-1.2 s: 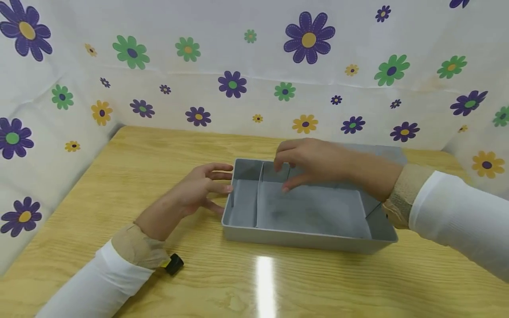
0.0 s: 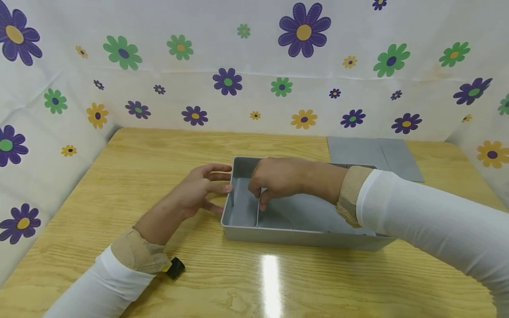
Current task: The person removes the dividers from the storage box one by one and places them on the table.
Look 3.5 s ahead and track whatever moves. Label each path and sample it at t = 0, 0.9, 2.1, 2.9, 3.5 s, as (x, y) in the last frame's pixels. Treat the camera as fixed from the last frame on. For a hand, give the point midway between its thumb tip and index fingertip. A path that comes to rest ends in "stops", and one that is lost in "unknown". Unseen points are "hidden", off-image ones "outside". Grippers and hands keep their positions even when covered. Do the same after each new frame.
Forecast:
small gray plastic divider: (258, 204) (257, 198) (329, 113) (443, 150) (431, 159)
left hand: (226, 175) (225, 176) (226, 181) (226, 186) (226, 186)
right hand: (253, 202) (251, 190) (332, 115) (437, 141) (428, 151)

